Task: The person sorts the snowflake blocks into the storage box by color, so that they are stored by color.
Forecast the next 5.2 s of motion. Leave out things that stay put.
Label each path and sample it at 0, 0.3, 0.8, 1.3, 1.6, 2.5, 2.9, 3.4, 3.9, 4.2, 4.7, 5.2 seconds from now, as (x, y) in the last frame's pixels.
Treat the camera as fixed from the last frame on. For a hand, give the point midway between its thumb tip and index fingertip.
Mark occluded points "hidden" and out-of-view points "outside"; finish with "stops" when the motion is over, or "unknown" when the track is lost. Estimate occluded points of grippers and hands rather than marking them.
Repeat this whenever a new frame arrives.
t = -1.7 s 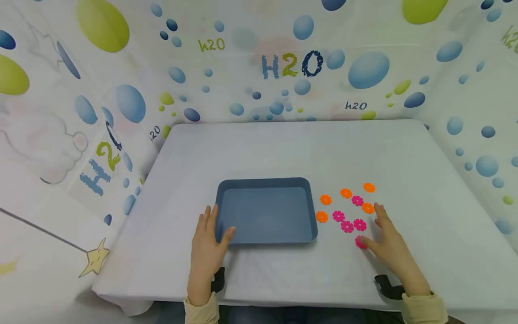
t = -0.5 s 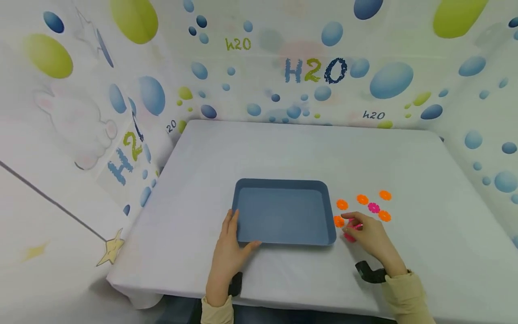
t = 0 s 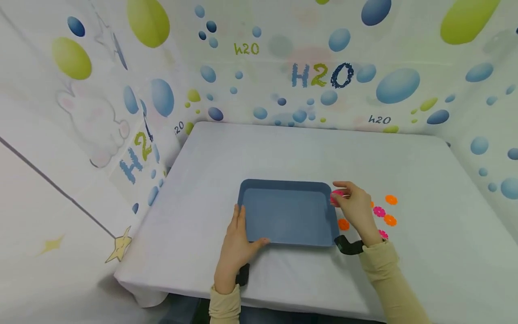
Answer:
pink snowflake block: (337, 195) (290, 194) (253, 194) stops
pink snowflake block: (379, 212) (379, 212) (379, 212) (379, 212) (379, 212) (379, 212) (383, 211) (374, 197) (338, 184) (304, 184) (265, 190) (264, 194)
right hand: (324, 190) (282, 188) (247, 193) (266, 185) (321, 170) (379, 206) (375, 206) (370, 194) (334, 182) (298, 183) (259, 191) (260, 196)

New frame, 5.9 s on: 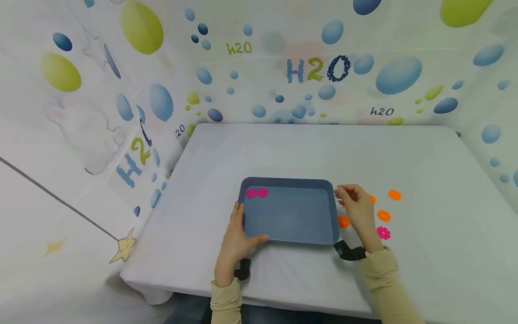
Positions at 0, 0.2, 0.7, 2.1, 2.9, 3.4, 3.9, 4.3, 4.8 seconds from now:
pink snowflake block: (360, 223) (360, 223) (359, 223) (336, 187) (271, 188) (271, 192) stops
right hand: (331, 188) (347, 202) (356, 219) (329, 185) (264, 187) (264, 190) (265, 189) (294, 180) (352, 222)

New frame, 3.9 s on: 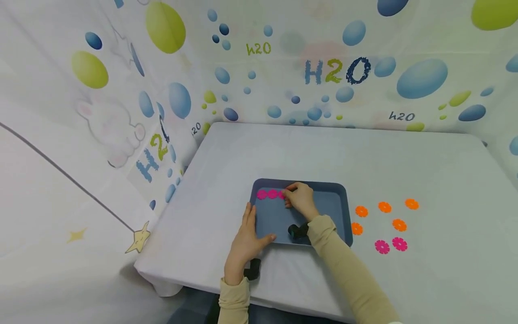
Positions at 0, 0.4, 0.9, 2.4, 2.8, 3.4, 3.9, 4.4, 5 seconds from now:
pink snowflake block: (382, 247) (382, 247) (382, 247) (371, 241) (358, 228) (314, 185) (294, 194) stops
right hand: (278, 190) (308, 182) (368, 229) (359, 237) (351, 223) (308, 181) (291, 191) (291, 191) (346, 187)

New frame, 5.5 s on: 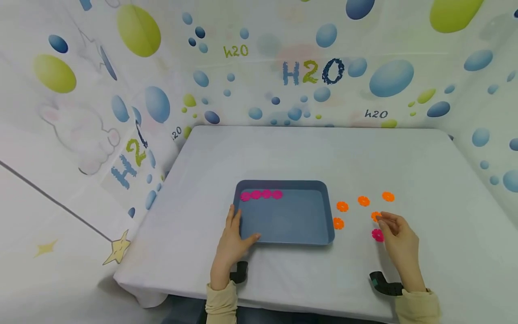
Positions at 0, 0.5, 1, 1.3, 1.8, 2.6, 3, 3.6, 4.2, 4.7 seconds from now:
pink snowflake block: (378, 235) (379, 235) (377, 236) (378, 236) (355, 221) (342, 194) (302, 181) (286, 193) stops
right hand: (373, 217) (369, 230) (369, 234) (365, 233) (346, 218) (334, 193) (297, 180) (284, 192) (305, 172) (346, 182)

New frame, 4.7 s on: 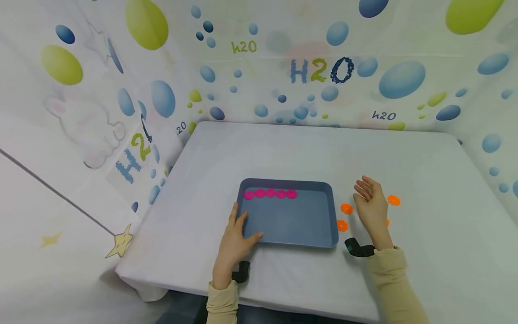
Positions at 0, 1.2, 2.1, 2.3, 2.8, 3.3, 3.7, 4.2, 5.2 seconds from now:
orange snowflake block: (346, 209) (347, 210) (351, 194) (341, 188) (302, 186) (258, 195) (248, 203) (249, 207) (249, 208)
right hand: (352, 184) (340, 204) (344, 191) (335, 185) (296, 185) (256, 195) (247, 201) (249, 201) (340, 213)

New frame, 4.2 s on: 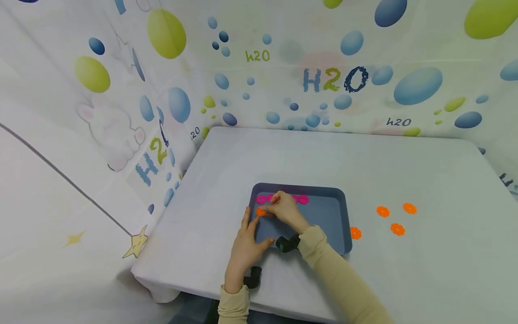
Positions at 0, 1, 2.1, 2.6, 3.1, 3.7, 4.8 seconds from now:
orange snowflake block: (355, 233) (355, 233) (356, 236) (363, 225) (341, 204) (287, 196) (274, 213)
right hand: (261, 206) (353, 221) (345, 233) (354, 222) (333, 201) (283, 195) (271, 211)

